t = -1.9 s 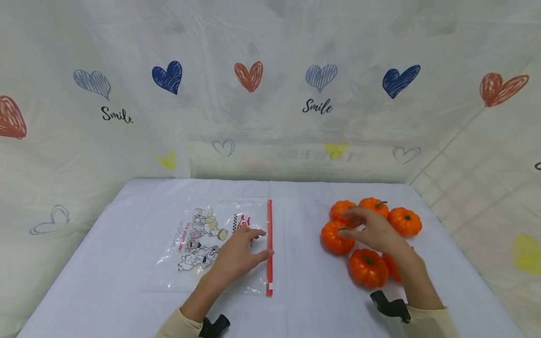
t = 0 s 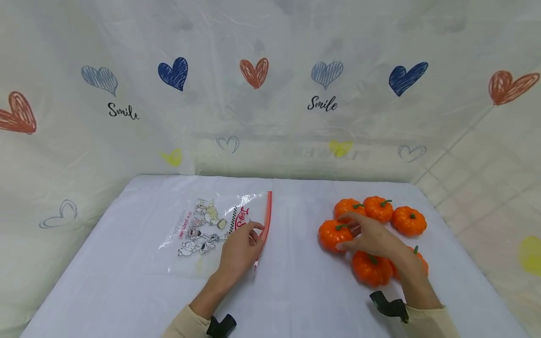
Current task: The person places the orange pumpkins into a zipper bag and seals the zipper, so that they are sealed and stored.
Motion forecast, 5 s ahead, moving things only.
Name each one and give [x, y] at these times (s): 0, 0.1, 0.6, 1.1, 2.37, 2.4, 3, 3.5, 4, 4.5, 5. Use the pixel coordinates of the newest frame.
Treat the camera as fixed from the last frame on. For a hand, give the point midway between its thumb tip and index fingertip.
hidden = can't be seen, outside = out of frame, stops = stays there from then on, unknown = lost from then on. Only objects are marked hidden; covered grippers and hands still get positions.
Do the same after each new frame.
clear printed zipper bag with red seal: [212, 232] [212, 231] [212, 230] [212, 230] [214, 228] [214, 228] [214, 226] [213, 224] [212, 223] stops
small orange pumpkin: [335, 237] [334, 236] [331, 233] [328, 233] [302, 212] [300, 211] [288, 205] [282, 209] [281, 215] [280, 221] [273, 220]
left hand: [269, 235] [269, 234] [269, 233] [267, 232] [268, 233] [268, 233] [266, 233] [263, 231] [260, 226] stops
right hand: [344, 235] [342, 235] [336, 231] [336, 230] [310, 210] [309, 209] [297, 204] [291, 207] [289, 213] [288, 218] [282, 217]

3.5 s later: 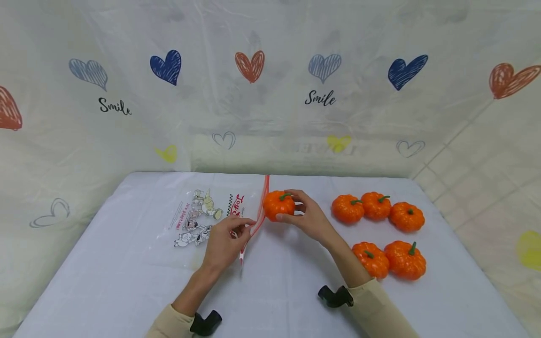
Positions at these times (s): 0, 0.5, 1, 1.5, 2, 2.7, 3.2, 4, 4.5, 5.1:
small orange pumpkin: [278, 206] [277, 212] [276, 218] [270, 217] [267, 217] [265, 218] [265, 217] [259, 215] [255, 214] [252, 212]
left hand: [259, 228] [256, 223] [253, 222] [252, 223] [252, 219] stops
right hand: [287, 204] [286, 210] [284, 215] [278, 214] [277, 213] [275, 214] [274, 213] [271, 211] [268, 213] [266, 212]

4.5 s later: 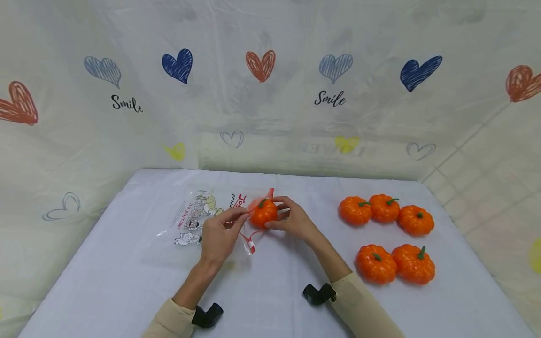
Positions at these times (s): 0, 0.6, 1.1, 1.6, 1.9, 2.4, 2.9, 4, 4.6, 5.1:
small orange pumpkin: [355, 210] [355, 210] [355, 210] [355, 210] [355, 210] [355, 210] [355, 210] [355, 211] [350, 212] [336, 212]
right hand: [275, 212] [273, 212] [270, 210] [289, 204] [304, 200] [324, 199] [342, 197] [367, 203] [360, 207] [347, 211]

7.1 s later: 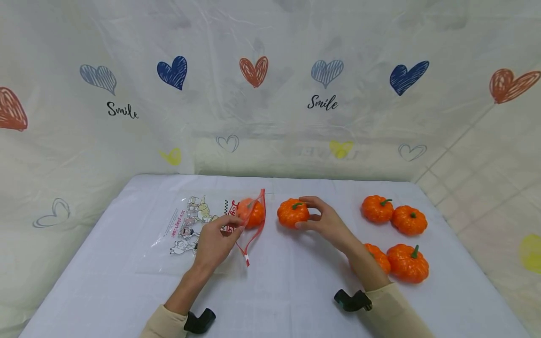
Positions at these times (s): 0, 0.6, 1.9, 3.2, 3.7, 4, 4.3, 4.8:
small orange pumpkin: [293, 214] [281, 218] [270, 223] [260, 219] [258, 216] [256, 215] [255, 214] [252, 213]
right hand: [304, 211] [293, 215] [282, 220] [272, 216] [271, 214] [269, 213] stops

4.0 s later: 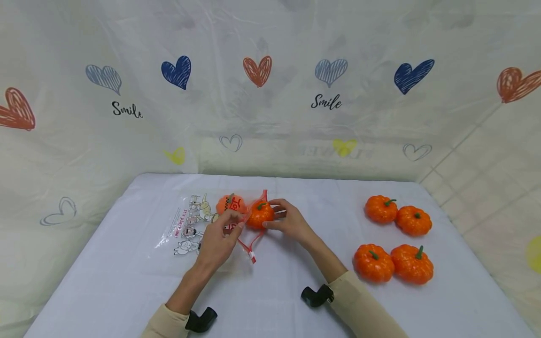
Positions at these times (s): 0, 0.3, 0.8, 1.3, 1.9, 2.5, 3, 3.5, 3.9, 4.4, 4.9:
right hand: [272, 213] [272, 213] [268, 213] [273, 212] [297, 209] [319, 209] [336, 214] [348, 222] [360, 228] [378, 240] [384, 253]

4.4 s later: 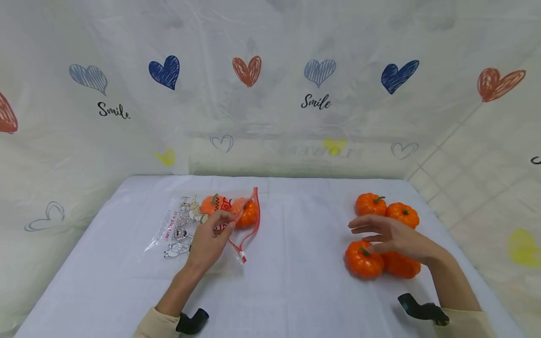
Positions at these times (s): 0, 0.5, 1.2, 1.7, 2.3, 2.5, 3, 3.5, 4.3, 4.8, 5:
small orange pumpkin: [364, 259] [365, 260] [352, 255] [340, 250] [322, 244] [318, 241] [309, 229] [296, 227] [279, 222] [273, 223] [271, 224]
right hand: [368, 237] [374, 250] [363, 249] [350, 245] [333, 241] [329, 237] [322, 227] [308, 225] [291, 220] [284, 221] [282, 221]

